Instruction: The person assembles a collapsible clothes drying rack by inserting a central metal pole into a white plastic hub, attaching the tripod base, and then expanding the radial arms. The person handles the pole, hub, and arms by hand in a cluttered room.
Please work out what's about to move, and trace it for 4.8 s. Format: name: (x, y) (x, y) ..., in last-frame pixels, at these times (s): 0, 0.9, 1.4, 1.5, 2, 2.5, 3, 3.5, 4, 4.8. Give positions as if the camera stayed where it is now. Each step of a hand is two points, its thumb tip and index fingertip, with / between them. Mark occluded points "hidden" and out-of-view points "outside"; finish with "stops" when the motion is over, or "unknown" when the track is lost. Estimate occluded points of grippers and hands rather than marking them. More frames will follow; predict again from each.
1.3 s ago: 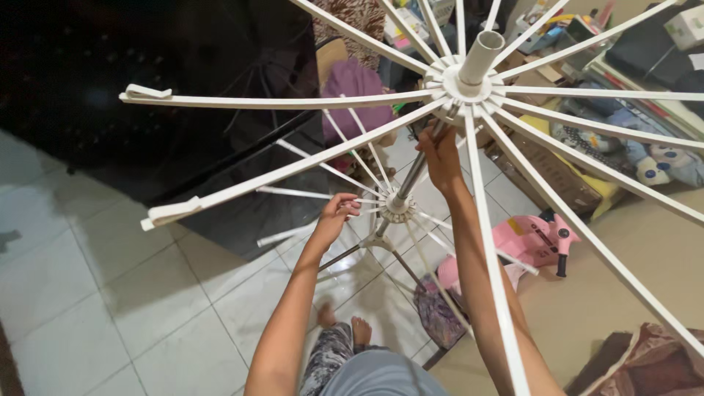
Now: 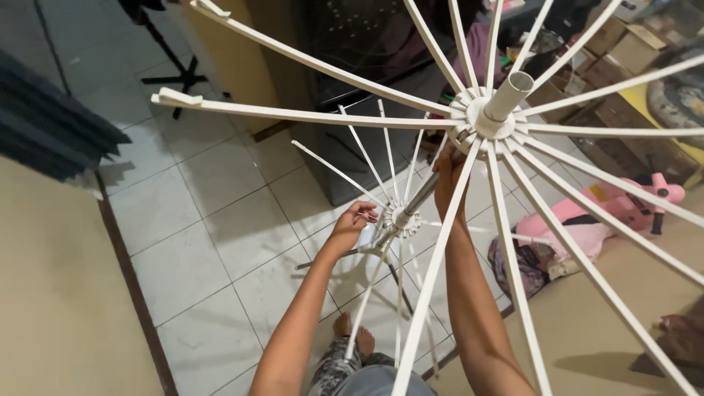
white radial-arm clothes drying rack: (480, 130) (301, 180) (208, 182) (187, 180) (100, 218) (90, 185) (117, 159) (88, 152) (103, 147) (13, 184)
left hand: (365, 216)/(374, 207) (291, 242)/(291, 220) (222, 226)/(226, 218) (207, 224)/(212, 217) (145, 243)/(145, 236) (152, 218)/(138, 214) (163, 184)/(157, 185) (128, 284)/(120, 267) (221, 318)/(209, 313) (220, 304)/(226, 290)
right hand: (445, 150)/(447, 148) (295, 202)/(293, 208) (210, 214)/(211, 208) (198, 217)/(200, 205) (144, 264)/(133, 219) (189, 282)/(188, 232) (211, 279)/(222, 231) (248, 186)/(247, 164) (254, 237)/(265, 195) (238, 253)/(220, 238)

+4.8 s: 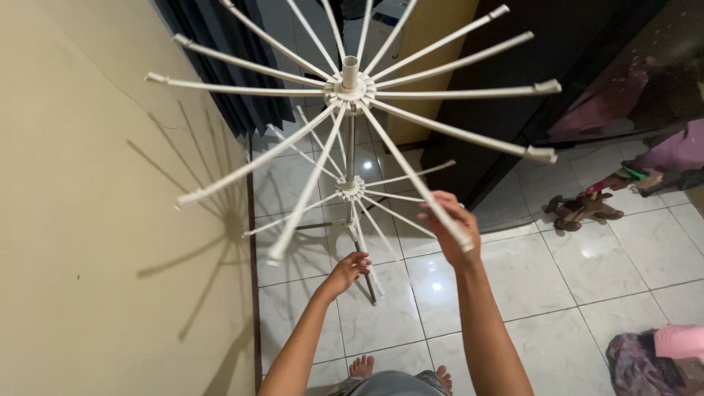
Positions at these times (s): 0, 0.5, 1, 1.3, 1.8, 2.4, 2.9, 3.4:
left hand: (364, 264)/(369, 255) (362, 258)/(368, 268) (474, 315)/(488, 278) (504, 276)/(506, 249) (583, 291)/(586, 281) (657, 221)/(657, 220) (675, 154)/(675, 153) (669, 97)/(668, 97)
right hand: (444, 218)/(437, 200) (384, 246)/(371, 253) (478, 263)/(448, 251) (566, 280)/(532, 260) outside/(682, 286) outside outside outside

